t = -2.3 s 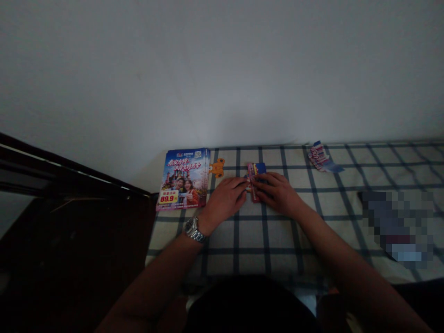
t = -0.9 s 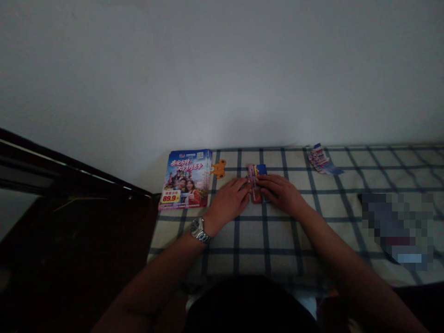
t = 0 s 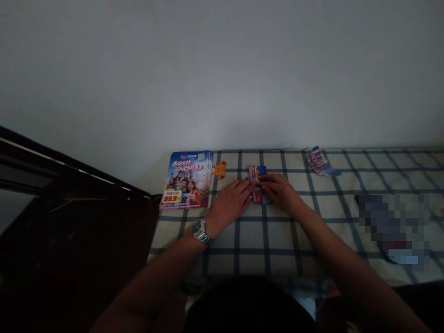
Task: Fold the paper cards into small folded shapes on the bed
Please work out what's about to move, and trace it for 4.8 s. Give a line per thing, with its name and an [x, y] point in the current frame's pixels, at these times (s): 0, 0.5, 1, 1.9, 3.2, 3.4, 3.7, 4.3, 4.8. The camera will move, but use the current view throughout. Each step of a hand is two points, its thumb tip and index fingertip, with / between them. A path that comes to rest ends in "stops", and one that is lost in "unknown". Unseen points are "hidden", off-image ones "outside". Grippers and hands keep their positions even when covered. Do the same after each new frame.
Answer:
right hand: [263, 188]/[257, 185] [262, 181]/[260, 180] [258, 175]/[258, 178] [261, 179]/[261, 179] [260, 204]/[257, 186] [262, 197]/[258, 186] [260, 185]/[259, 183] [261, 201]/[258, 185] [263, 196]/[257, 188]

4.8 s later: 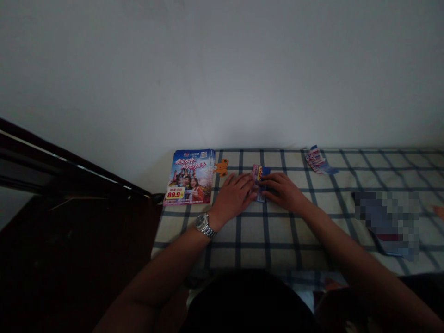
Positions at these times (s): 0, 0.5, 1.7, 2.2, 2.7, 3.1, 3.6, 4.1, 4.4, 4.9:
left hand: [255, 194]/[257, 181] [255, 198]/[255, 181] [248, 190]/[251, 186] [247, 183]/[242, 184] [248, 189]/[253, 180] [254, 200]/[258, 193] [255, 200]/[258, 191] [252, 195]/[253, 184] [252, 196]/[255, 184] [254, 198]/[253, 182]
right hand: [264, 193]/[258, 186] [265, 194]/[259, 185] [270, 188]/[267, 184] [271, 183]/[271, 181] [269, 182]/[269, 180] [270, 183]/[270, 172] [268, 188]/[263, 183] [262, 198]/[257, 192] [264, 193]/[258, 184] [263, 193]/[258, 186]

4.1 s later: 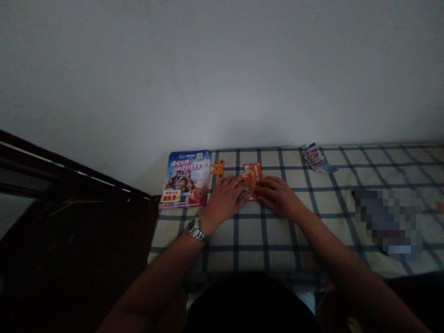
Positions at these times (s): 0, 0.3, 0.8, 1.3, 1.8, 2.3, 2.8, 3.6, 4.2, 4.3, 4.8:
folded red and blue paper flyer: [253, 180] [254, 184] [251, 186] [250, 186] [252, 186] [252, 184] [252, 183] [253, 185] [253, 188] stops
left hand: [249, 196]/[250, 185] [250, 197]/[252, 185] [251, 199]/[250, 182] [248, 197]/[250, 185] [251, 198]/[251, 187] [247, 189]/[248, 185] [247, 186]/[247, 182] [253, 202]/[256, 187] stops
right hand: [260, 198]/[254, 193] [262, 193]/[255, 184] [261, 194]/[255, 186] [260, 195]/[256, 190] [261, 194]/[256, 191] [260, 188]/[257, 184] [260, 190]/[254, 185] [260, 192]/[255, 185] [260, 193]/[253, 184] stops

